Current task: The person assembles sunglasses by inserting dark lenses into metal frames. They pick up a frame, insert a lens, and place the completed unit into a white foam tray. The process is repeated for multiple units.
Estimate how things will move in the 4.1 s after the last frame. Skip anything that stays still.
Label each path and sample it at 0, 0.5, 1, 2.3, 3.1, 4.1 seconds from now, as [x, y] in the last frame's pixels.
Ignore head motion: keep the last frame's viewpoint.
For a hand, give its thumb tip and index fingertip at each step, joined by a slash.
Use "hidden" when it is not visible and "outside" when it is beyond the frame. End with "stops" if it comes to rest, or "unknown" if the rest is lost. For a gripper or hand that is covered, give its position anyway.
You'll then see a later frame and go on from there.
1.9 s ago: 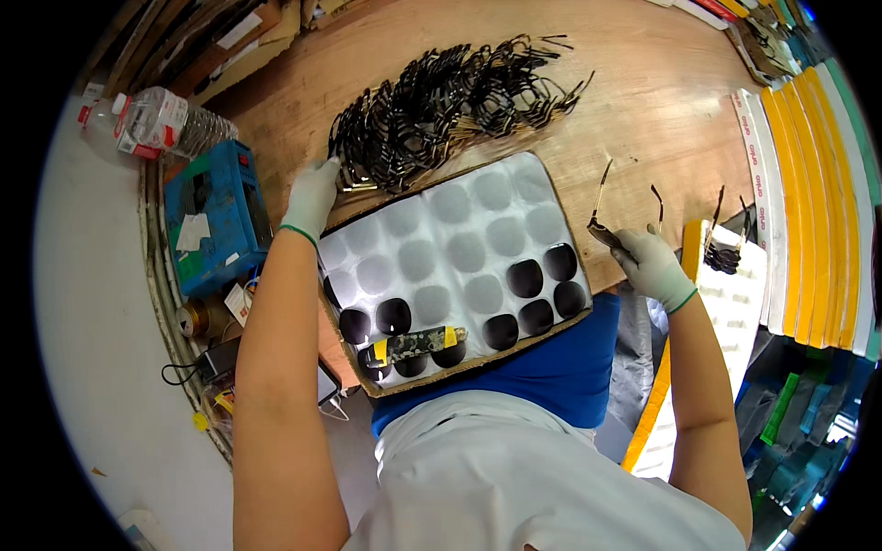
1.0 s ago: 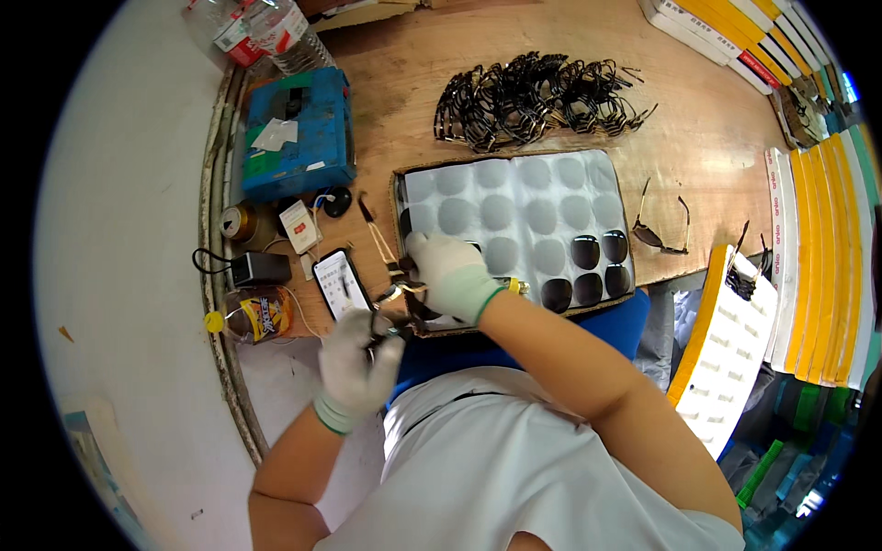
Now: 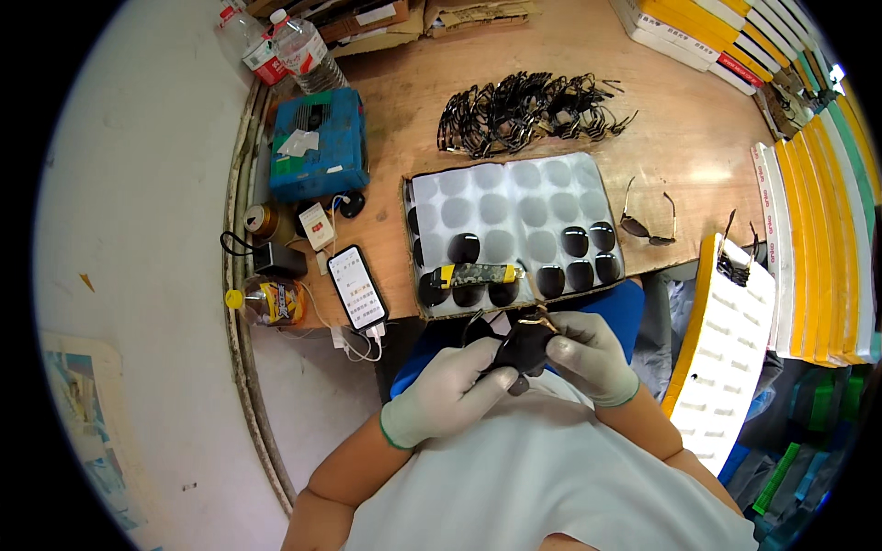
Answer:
black and gold sunglasses: [513, 339] [510, 333] [502, 340] [551, 320] [642, 282] [526, 341]
dark lens: [522, 349] [516, 332] [507, 343] [550, 323] [648, 309] hidden
dark lens: [575, 241] [575, 241] [575, 241] [575, 241] [570, 257] [530, 344]
left hand: [508, 371]/[519, 363] [501, 354]/[515, 348] [491, 364]/[500, 355] [544, 353]/[549, 302] [571, 267]/[557, 259] [508, 348]/[523, 333]
right hand: [550, 343]/[523, 340] [548, 322]/[526, 333] [529, 338]/[521, 357] [555, 343]/[565, 310] [667, 321]/[653, 313] [548, 359]/[526, 371]

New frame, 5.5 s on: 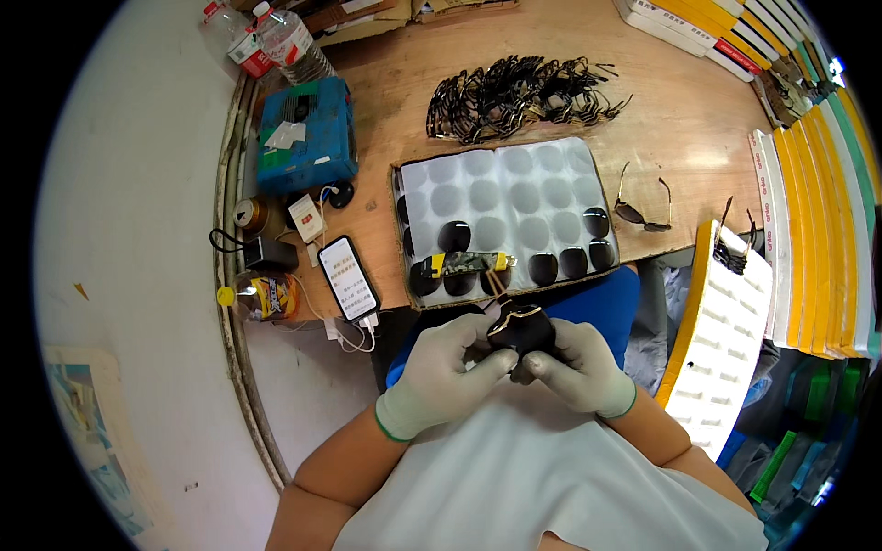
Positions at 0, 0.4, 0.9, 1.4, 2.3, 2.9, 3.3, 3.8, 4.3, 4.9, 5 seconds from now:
black and gold sunglasses: [520, 331] [571, 278] [629, 225] [641, 212] stops
black and gold sunglasses: hidden hidden hidden [430, 121] [420, 113] [459, 285] [503, 319] [510, 347] [500, 339] [516, 346] [516, 338]
dark lens: hidden hidden hidden [602, 236] [554, 264] [555, 325] [512, 322] [514, 353] [504, 343] [517, 349] [517, 340]
left hand: [509, 360]/[505, 338] [514, 327]/[520, 305] [515, 260]/[514, 249] [426, 111]/[425, 118] [429, 95]/[426, 104] [460, 300]/[460, 287] [501, 349]/[504, 336] [503, 381]/[506, 372] [493, 366]/[486, 363] [508, 371]/[506, 335] [513, 370]/[507, 320]
right hand: [526, 363]/[522, 353] [588, 298]/[577, 271] [635, 231]/[630, 223] [588, 234]/[585, 210] [565, 279]/[567, 265] [564, 342]/[556, 300] [538, 337]/[534, 309] [540, 342]/[528, 357] [527, 340]/[521, 356] [532, 367]/[538, 361] [530, 364]/[534, 357]

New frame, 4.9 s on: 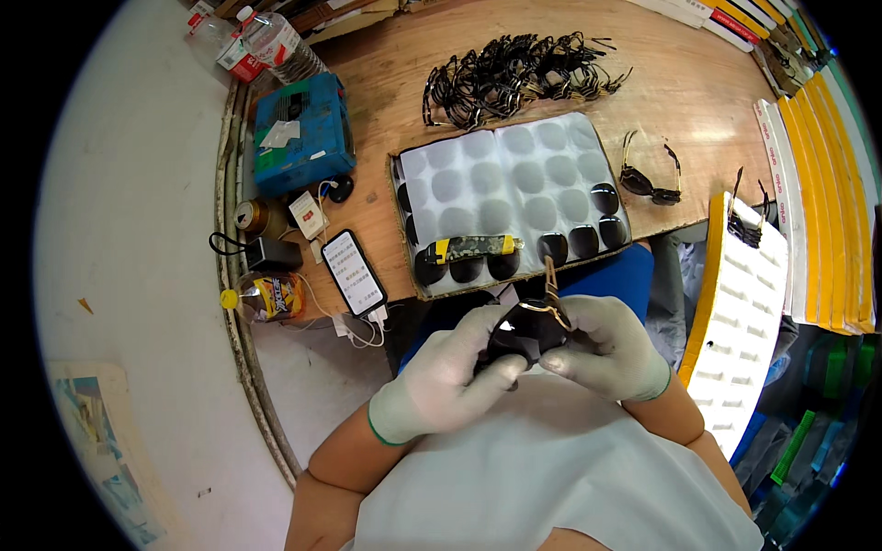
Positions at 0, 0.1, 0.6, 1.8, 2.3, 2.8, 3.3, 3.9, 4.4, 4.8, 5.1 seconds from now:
black and gold sunglasses: [525, 331] [525, 322] [605, 325] [654, 266] [655, 242] [616, 226] [632, 193] [601, 185] [602, 181] [620, 188] [565, 320]
dark lens: [526, 333] [526, 324] [605, 327] [642, 289] [650, 253] [606, 234] [625, 205] hidden hidden hidden hidden
dark lens: hidden hidden hidden [576, 177] [581, 185] [574, 190] [570, 187] [578, 190] [581, 187] [558, 181] [503, 320]
left hand: [518, 358]/[514, 320] [524, 356]/[514, 303] [593, 356]/[597, 317] [578, 187]/[566, 175] [572, 187]/[565, 174] [561, 185]/[557, 174] [558, 183]/[556, 178] [564, 192]/[556, 167] [580, 201]/[570, 179] [555, 190]/[552, 171] [475, 316]/[505, 297]
right hand: [543, 352]/[550, 345] [541, 349]/[546, 341] [599, 345]/[611, 307] [637, 304]/[667, 240] [635, 257]/[650, 224] [608, 248]/[622, 209] [621, 211]/[621, 179] [599, 205]/[597, 173] [600, 205]/[600, 176] [622, 213]/[623, 174] [577, 328]/[557, 277]

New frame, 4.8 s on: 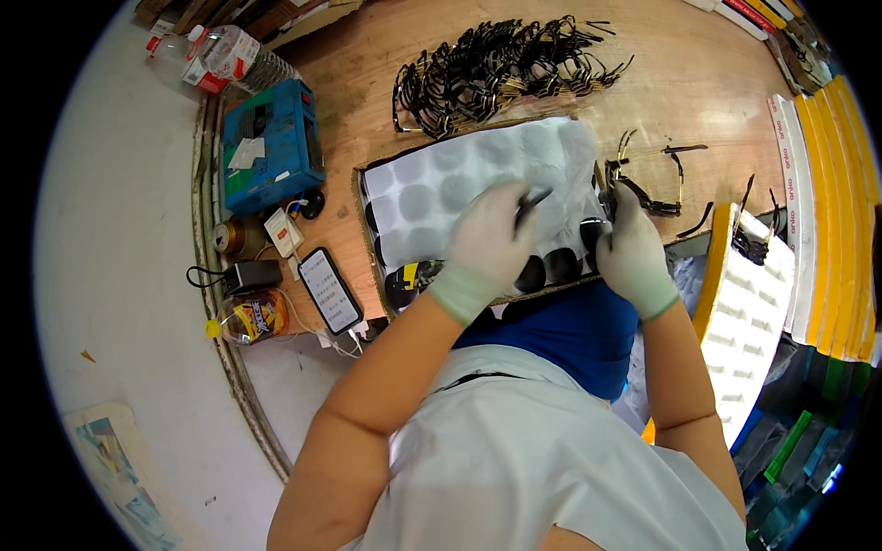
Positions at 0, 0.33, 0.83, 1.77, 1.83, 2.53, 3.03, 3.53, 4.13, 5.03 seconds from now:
black and gold sunglasses: [609, 204] [527, 363] [473, 365] [470, 363] [469, 362] [460, 371] [479, 371] [489, 364] [544, 294] [622, 187]
dark lens: [532, 204] [457, 373] [463, 387] [470, 374] [468, 371] [457, 385] [476, 381] [482, 378] hidden hidden
left hand: [529, 214]/[525, 191] [430, 364]/[455, 356] [444, 391]/[453, 355] [443, 371]/[465, 366] [439, 368]/[461, 365] [428, 396]/[459, 369] [449, 398]/[461, 391] [463, 404]/[464, 383] [535, 353]/[532, 315] [502, 343]/[499, 325]
right hand: [610, 232]/[613, 188] [541, 375]/[521, 321] [472, 409]/[469, 392] [489, 390]/[469, 394] [486, 386]/[467, 390] [481, 398]/[468, 406] [493, 399]/[487, 403] [488, 405]/[488, 392] [579, 325]/[577, 278] [614, 205]/[632, 189]

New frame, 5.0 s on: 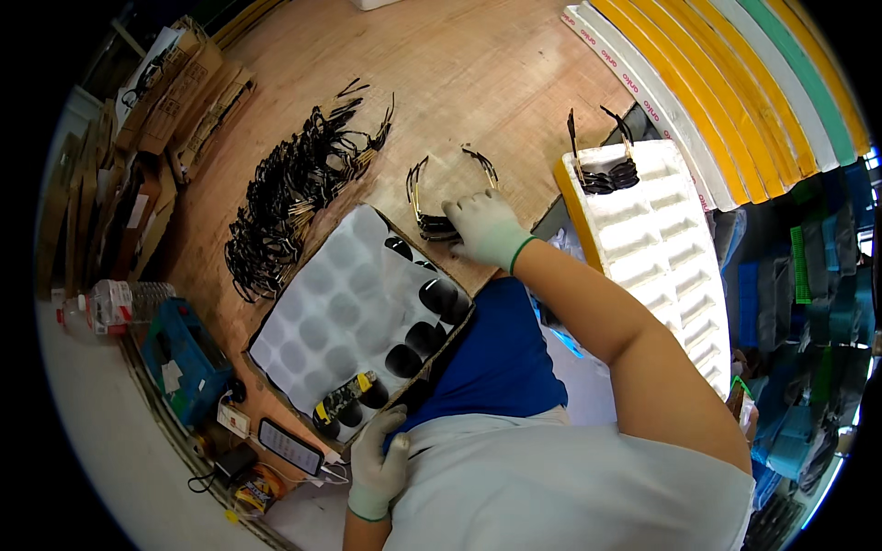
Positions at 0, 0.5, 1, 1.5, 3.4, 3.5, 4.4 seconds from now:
black and gold sunglasses: [458, 229] [463, 220] [465, 218] [595, 209] [546, 169] stops
black and gold sunglasses: [456, 223] [461, 214] [463, 213] [594, 204] [544, 164] stops
black and gold sunglasses: [455, 218] [468, 203] [468, 200] [587, 198] [541, 160] stops
white foam tray with yellow edge: [653, 259] [653, 259] [653, 259] [653, 259] [601, 263] [601, 262] [611, 253]
stack of dark sunglasses: [608, 176] [608, 176] [608, 176] [608, 176] [590, 149] [589, 148] [602, 140]
left hand: [405, 436]/[401, 419] [417, 439]/[410, 415] [416, 449]/[410, 425] [446, 425]/[440, 404] [559, 321]/[566, 298] [559, 320]/[566, 296] [397, 466]/[396, 461]
right hand: [450, 246]/[459, 217] [446, 231]/[474, 209] [459, 233]/[462, 199] [588, 221]/[589, 202] [593, 163]/[588, 141] [592, 162]/[587, 139] [411, 409]/[393, 399]

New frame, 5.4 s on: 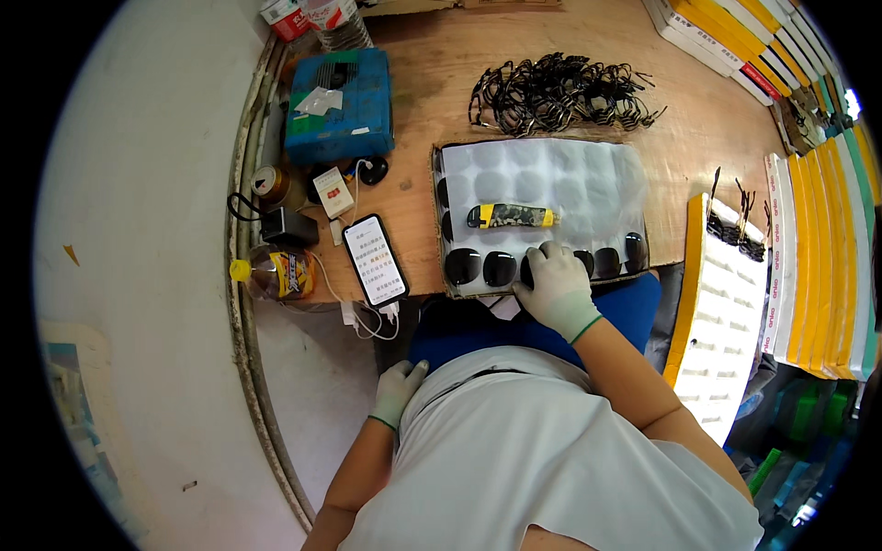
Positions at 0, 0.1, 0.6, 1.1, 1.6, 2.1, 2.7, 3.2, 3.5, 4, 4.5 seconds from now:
black and gold sunglasses: hidden hidden [498, 95] [483, 102] [445, 64] [543, 297] [556, 356] [570, 343] [555, 335] [567, 331] [601, 315]
dark lens: [532, 270] [532, 269] [562, 266] [606, 274] [584, 278] [574, 313] [559, 361] [575, 342] [558, 336] [566, 334] [591, 318]
left hand: [426, 365]/[415, 378] [419, 366]/[411, 373] [438, 296]/[430, 293] [473, 94]/[474, 105] [441, 57]/[438, 61] [532, 322]/[529, 289] [545, 384]/[545, 373] [552, 365]/[561, 361] [544, 354]/[529, 357] [547, 354]/[537, 335] [571, 350]/[573, 302]
right hand: [522, 285]/[535, 263] [522, 282]/[534, 261] [561, 278]/[552, 263] [607, 288]/[598, 279] [576, 300]/[576, 278] [570, 335]/[581, 297] [581, 357]/[557, 356] [595, 348]/[575, 348] [571, 338]/[562, 354] [574, 358]/[572, 350] [585, 342]/[583, 327]

